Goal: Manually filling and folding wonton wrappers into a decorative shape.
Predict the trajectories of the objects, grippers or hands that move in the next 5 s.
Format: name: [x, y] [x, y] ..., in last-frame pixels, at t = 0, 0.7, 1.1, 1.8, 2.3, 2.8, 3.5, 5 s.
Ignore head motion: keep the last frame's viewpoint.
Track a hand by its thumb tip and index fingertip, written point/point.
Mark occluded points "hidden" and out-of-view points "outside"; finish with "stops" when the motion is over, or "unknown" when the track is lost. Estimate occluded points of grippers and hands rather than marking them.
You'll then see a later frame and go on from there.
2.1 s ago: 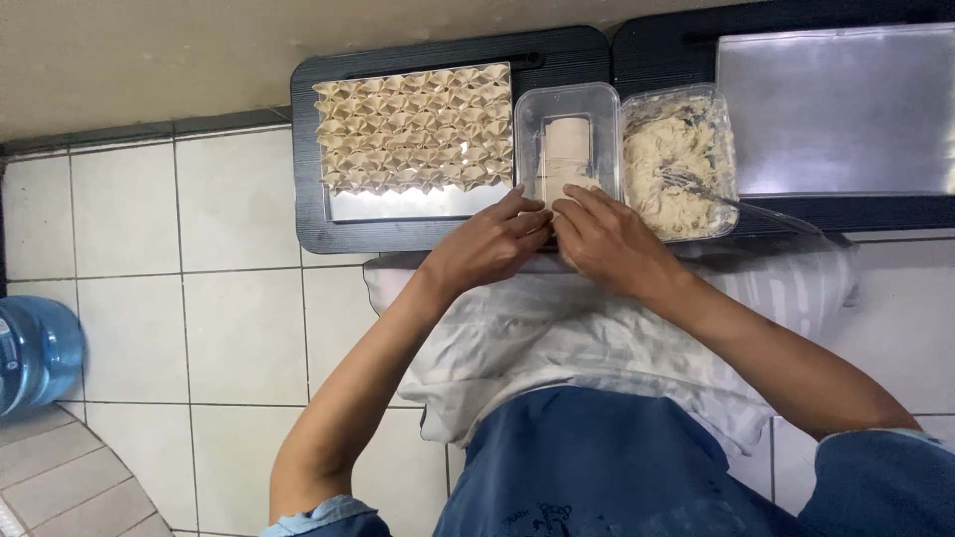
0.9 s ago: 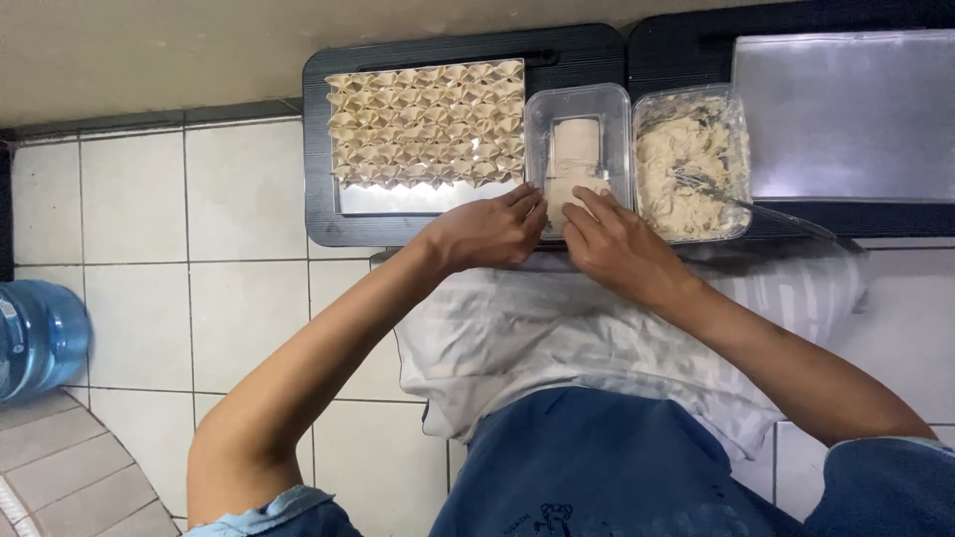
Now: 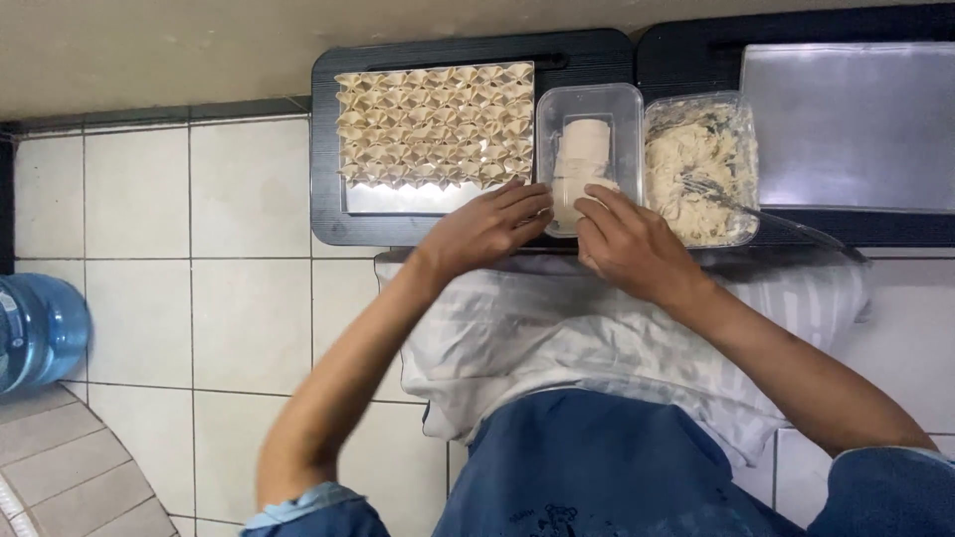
left hand: [537, 223]/[549, 215] [565, 211]/[539, 194] [560, 206]/[536, 186] [565, 209]/[538, 182] [570, 209]/[534, 185] [569, 208]/[516, 176] [568, 221]/[522, 188] [543, 238]/[534, 203]
right hand: [583, 227]/[589, 223] [529, 116]/[537, 101] [512, 113]/[540, 104] [517, 101]/[538, 99] [516, 98]/[533, 96] [517, 92]/[530, 91] [511, 79]/[541, 78] [563, 192]/[556, 139]

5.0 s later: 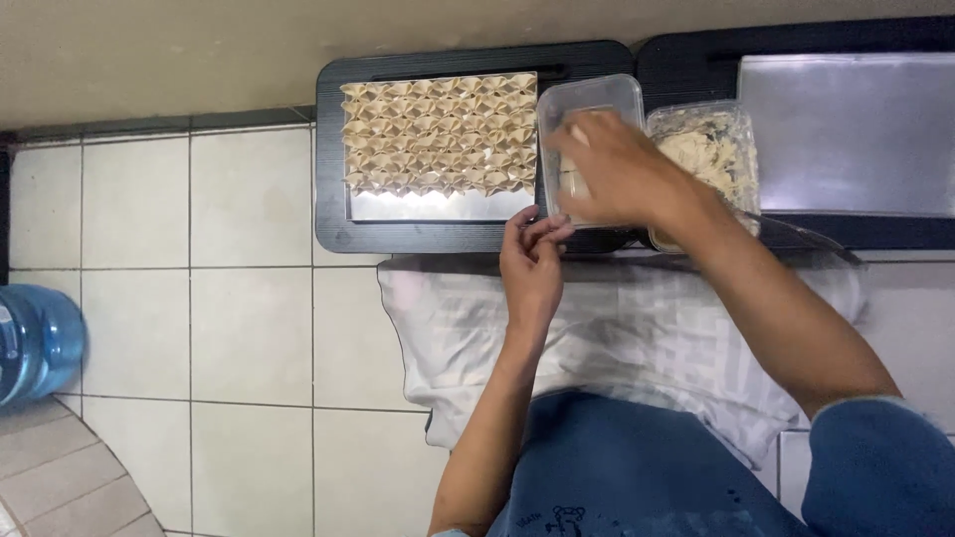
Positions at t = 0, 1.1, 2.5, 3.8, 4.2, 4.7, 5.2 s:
clear plastic lid: [591, 151] [626, 88] [530, 263] [536, 264] stops
left hand: [546, 241]/[537, 208] [576, 234]/[562, 202] [506, 293]/[520, 269] [512, 292]/[526, 269] stops
right hand: [565, 196]/[558, 146] [655, 120]/[659, 126] [597, 141]/[594, 124] [592, 128]/[600, 127] [590, 127]/[593, 124] [583, 138]/[588, 129] [586, 132]/[584, 118]

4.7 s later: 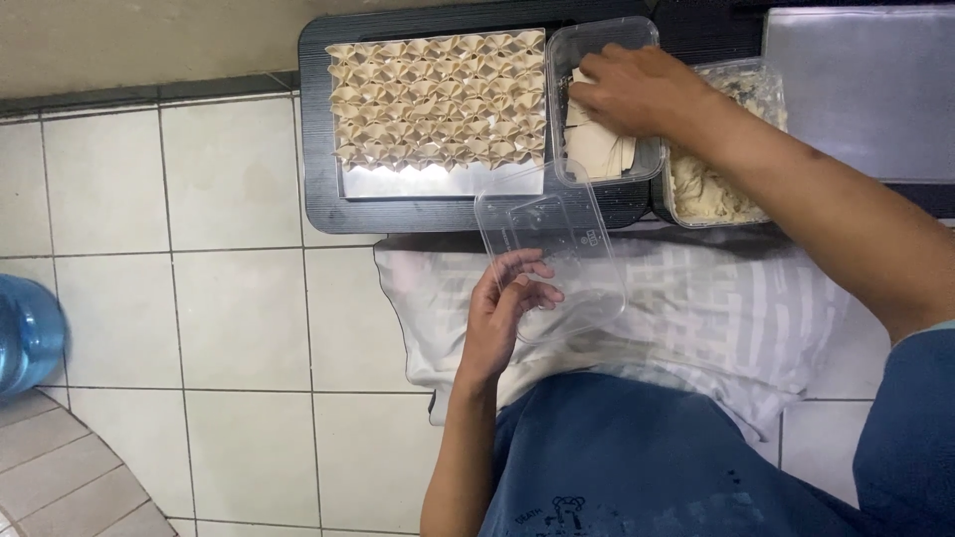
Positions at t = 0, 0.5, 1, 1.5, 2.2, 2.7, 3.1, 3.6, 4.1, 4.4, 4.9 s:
clear plastic lid: [551, 249] [546, 251] [545, 249] [547, 250] [552, 253] [550, 251] [554, 252] [565, 225] [610, 99] [618, 96] [615, 89]
small stack of wonton wrappers: hidden hidden hidden hidden hidden hidden [588, 91] [653, 92] [671, 83] [625, 104] [608, 123]
left hand: [524, 282]/[538, 256] [522, 284]/[536, 257] [520, 285]/[534, 258] [522, 285]/[536, 258] [525, 285]/[541, 260] [525, 285]/[539, 260] [527, 286]/[543, 259] [541, 257]/[534, 216] [566, 138]/[538, 81] [565, 142]/[541, 84] [567, 149]/[541, 104]
right hand: [588, 104]/[592, 95] [591, 99]/[588, 83] [597, 82]/[600, 83] [608, 56]/[614, 50] [591, 103]/[604, 69] [594, 91]/[598, 69] [602, 88]/[607, 68] [667, 95]/[664, 78] [695, 99]/[695, 76] [643, 119]/[644, 102] [620, 165]/[618, 133]

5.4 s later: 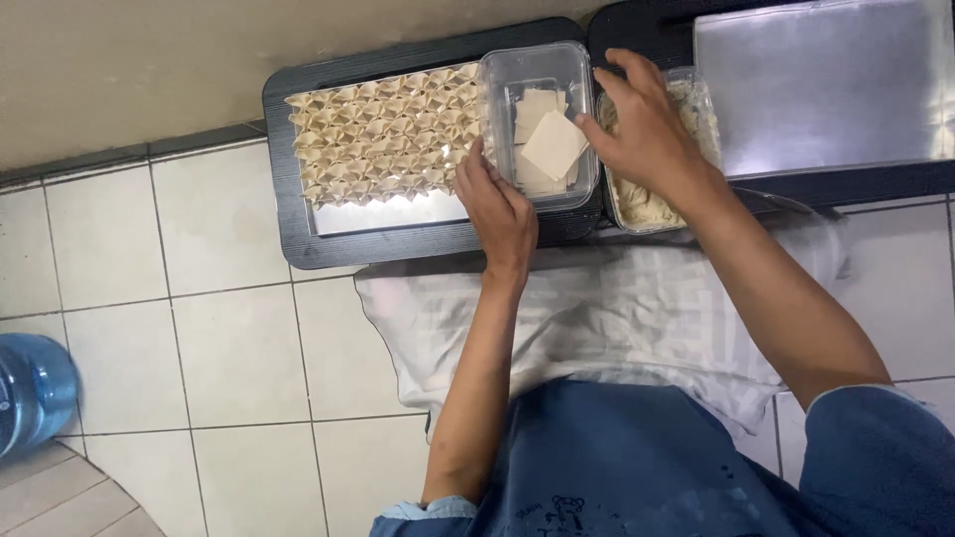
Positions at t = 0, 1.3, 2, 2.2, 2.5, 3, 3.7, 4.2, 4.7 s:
small stack of wonton wrappers: [554, 145] [554, 145] [565, 136] [564, 138] [563, 135] [586, 144] stops
single square wonton wrapper: hidden hidden hidden hidden [559, 135] [553, 150] [600, 202] [566, 225] [566, 228]
metal fork: [758, 194] [758, 194] [758, 194] [758, 194] [758, 194] [758, 194] [758, 194] [723, 198] [717, 172]
left hand: [497, 176]/[484, 139] [514, 170]/[501, 127] [549, 145]/[530, 107] [568, 168]/[539, 122] [567, 164]/[542, 131] [525, 156]/[536, 145] [594, 216]/[593, 204] [561, 228]/[561, 217] [559, 231]/[560, 221]
right hand: [584, 119]/[600, 73] [579, 98]/[575, 58] [593, 147]/[576, 111] [599, 150]/[576, 118] [587, 150]/[577, 123] [564, 126]/[556, 127] [608, 173]/[595, 152] [745, 223]/[739, 172] [714, 178]/[731, 168]

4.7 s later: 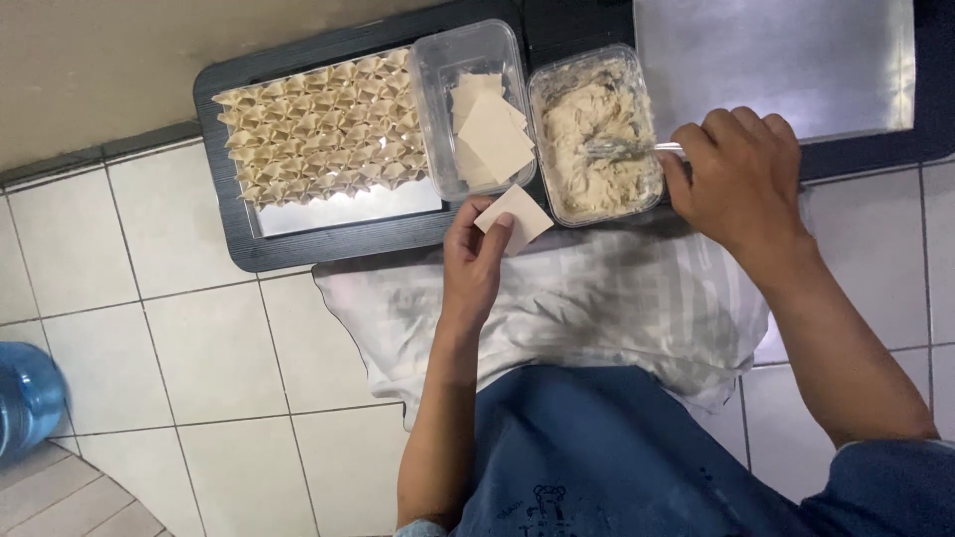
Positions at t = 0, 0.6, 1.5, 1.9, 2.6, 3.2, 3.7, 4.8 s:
single square wonton wrapper: [513, 219] [504, 211] [491, 213] [472, 208] [504, 209] [520, 210] [526, 208] [528, 209]
metal fork: [667, 148] [652, 151] [657, 154] [671, 142] [675, 148] [677, 148] [687, 139] [673, 116]
left hand: [506, 223]/[508, 212] [497, 213]/[501, 204] [480, 216]/[488, 208] [459, 210]/[469, 204] [496, 214]/[499, 203] [509, 214]/[513, 203] [517, 216]/[521, 189] [516, 214]/[523, 201]
right hand: [669, 152]/[685, 140] [669, 147]/[682, 138] [660, 149]/[683, 150] [674, 133]/[687, 131] [680, 144]/[696, 137] [683, 140]/[702, 145] [698, 136]/[714, 136] [680, 114]/[696, 111]

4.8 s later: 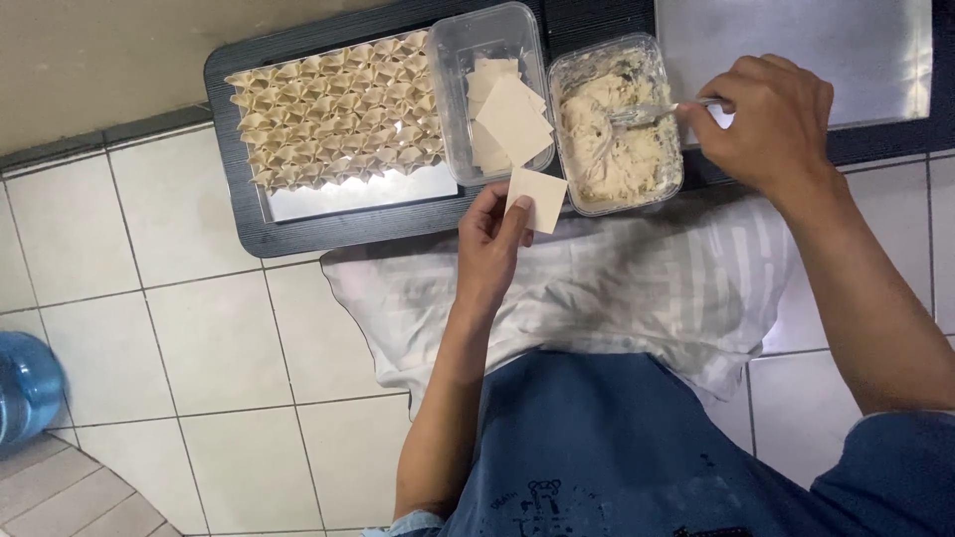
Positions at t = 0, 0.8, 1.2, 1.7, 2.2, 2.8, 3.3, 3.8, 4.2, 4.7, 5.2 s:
metal fork: [686, 106] [717, 92] [701, 145] [655, 167] [650, 173] [666, 176] [664, 184] [666, 179] [655, 182] [648, 175] [655, 181]
left hand: [524, 205]/[531, 191] [525, 197]/[534, 193] [531, 187]/[539, 180] [527, 199]/[538, 186] [525, 205]/[550, 209] [523, 213]/[550, 219] [530, 222]/[545, 203] stops
right hand: [691, 104]/[708, 102] [737, 83]/[754, 86] [718, 142]/[726, 139] [681, 162]/[689, 157] [676, 179]/[665, 159] [696, 161]/[698, 152] [719, 167]/[685, 160] [726, 164]/[695, 161] [725, 178]/[686, 175] [716, 180]/[664, 162] [731, 169]/[691, 163]

